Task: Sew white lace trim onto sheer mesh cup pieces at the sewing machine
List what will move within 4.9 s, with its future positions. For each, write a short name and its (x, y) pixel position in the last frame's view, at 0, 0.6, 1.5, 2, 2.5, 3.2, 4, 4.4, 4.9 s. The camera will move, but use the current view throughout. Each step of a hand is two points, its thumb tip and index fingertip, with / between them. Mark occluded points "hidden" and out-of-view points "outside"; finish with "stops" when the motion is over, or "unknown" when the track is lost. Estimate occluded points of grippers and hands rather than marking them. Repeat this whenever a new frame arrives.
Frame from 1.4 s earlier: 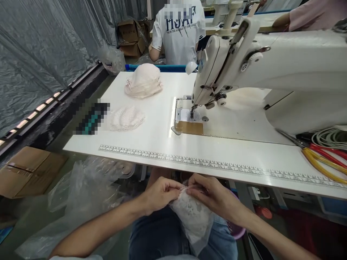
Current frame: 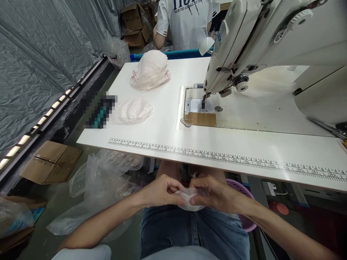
sheer mesh cup piece with lace: (190, 199) (187, 201) (172, 191) (178, 183) (180, 195) (179, 205) (188, 195) (198, 200) (204, 204)
left hand: (189, 205)/(191, 199) (186, 200)/(185, 200) (180, 187)/(171, 187) (167, 186)/(170, 177) (171, 188)/(178, 193) (178, 207)/(179, 204) (175, 196)/(175, 188) (189, 211)/(193, 198) (199, 200)/(196, 190)
right hand: (189, 201)/(202, 201) (190, 200)/(196, 204) (180, 196)/(179, 178) (186, 179)/(186, 183) (188, 189)/(186, 188) (188, 201)/(191, 204) (193, 191)/(195, 197) (196, 198)/(198, 203) (208, 206)/(206, 214)

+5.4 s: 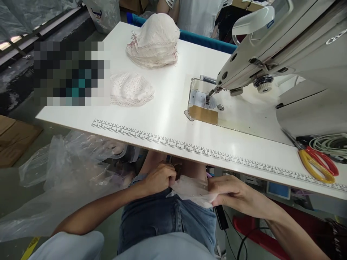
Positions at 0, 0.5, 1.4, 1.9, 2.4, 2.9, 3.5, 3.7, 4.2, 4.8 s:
sheer mesh cup piece with lace: (192, 191) (196, 193) (197, 208) (193, 208) (191, 201) (186, 199) (183, 199) stops
left hand: (168, 178)/(171, 187) (191, 202)/(192, 194) (197, 215)/(196, 208) (191, 218)/(191, 207) (188, 210)/(188, 202) (182, 206)/(179, 201) (180, 207)/(177, 200) (176, 209)/(175, 202) (184, 205)/(177, 202) (180, 204)/(176, 203)
right hand: (213, 202)/(213, 209) (207, 195)/(208, 199) (203, 210)/(205, 213) (202, 210)/(199, 210) (200, 206)/(198, 206) (196, 202)/(194, 202) (194, 202)/(189, 202) (193, 202)/(190, 201) (189, 205)/(186, 199) (191, 198)/(191, 191)

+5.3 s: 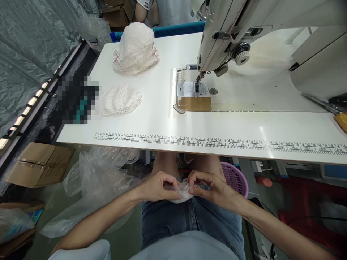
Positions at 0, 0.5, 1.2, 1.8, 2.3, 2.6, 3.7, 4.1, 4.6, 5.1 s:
left hand: (182, 198)/(179, 197) (182, 200)/(179, 200) (186, 206)/(185, 199) (189, 200)/(184, 199) (190, 197)/(182, 197) (190, 197)/(183, 197) (191, 198)/(184, 197) (186, 198)/(179, 196) (187, 200)/(182, 197) (187, 196)/(182, 195)
right hand: (188, 189)/(191, 190) (188, 188)/(194, 189) (186, 194)/(188, 196) (184, 195)/(190, 199) (188, 195)/(191, 194) (187, 193)/(194, 198) (190, 194)/(195, 198) (192, 196)/(195, 199) (191, 195)/(195, 198) (196, 197)/(195, 187)

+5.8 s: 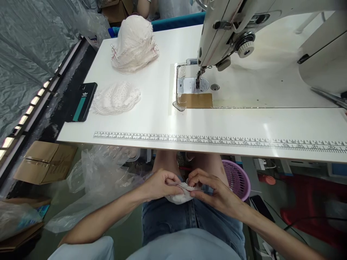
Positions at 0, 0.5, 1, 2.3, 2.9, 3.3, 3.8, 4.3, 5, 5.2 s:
sheer mesh cup piece with lace: (182, 194) (183, 194) (182, 195) (183, 195) (222, 176) (219, 189) (207, 191) (204, 189) (203, 174) (206, 184)
white lace piece: (122, 97) (122, 97) (122, 97) (122, 97) (126, 105) (135, 115) stops
left hand: (186, 192)/(181, 191) (189, 192)/(180, 191) (188, 194)/(179, 194) (187, 191)/(180, 191) (182, 113)/(182, 98) (227, 191)/(213, 183) (229, 198)/(212, 190) (226, 194)/(209, 189) (208, 182)/(201, 183) (216, 186)/(204, 184)
right hand: (191, 191)/(190, 189) (193, 187)/(192, 190) (187, 184)/(190, 190) (189, 184)/(192, 190) (227, 156)/(223, 164) (242, 170)/(237, 175) (227, 190)/(218, 190) (226, 191)/(222, 192) (236, 193)/(242, 207) (228, 195)/(226, 197)

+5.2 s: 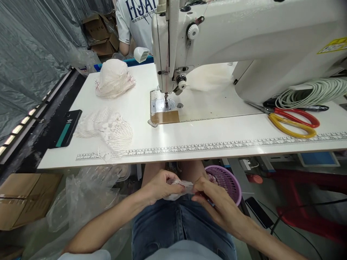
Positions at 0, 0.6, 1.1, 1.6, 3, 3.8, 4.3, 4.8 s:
sheer mesh cup piece with lace: (181, 189) (181, 192) (196, 202) (195, 195) (192, 197) (190, 200) (192, 197) (189, 201)
left hand: (188, 189)/(181, 190) (179, 191)/(182, 195) (193, 195)/(190, 199) (203, 201)/(189, 201) (201, 206)/(190, 207) (201, 210)/(187, 209) (202, 204)/(190, 203) (200, 203)/(190, 202)
right hand: (196, 195)/(195, 197) (190, 194)/(195, 203) (206, 195)/(212, 204) (206, 189)/(202, 188) (212, 203)/(208, 195) (201, 202)/(202, 214) (219, 196)/(209, 188) unknown

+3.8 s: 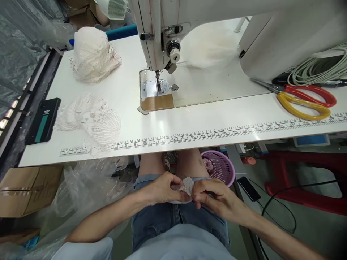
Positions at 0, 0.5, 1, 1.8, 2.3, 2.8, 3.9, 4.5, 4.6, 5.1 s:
sheer mesh cup piece with lace: (184, 190) (187, 187) (183, 191) (184, 190) (183, 190) (183, 191) (184, 190) (177, 186) (177, 186) (161, 171)
left hand: (195, 200)/(181, 198) (196, 194)/(184, 192) (194, 193)/(184, 191) (195, 196)/(190, 189) (193, 201)/(183, 194) (192, 190)/(182, 194) (186, 194)/(182, 190) (172, 199)/(172, 190) (177, 193)/(175, 186) (157, 173)/(150, 169)
right hand: (195, 193)/(196, 204) (214, 184)/(205, 176) unknown

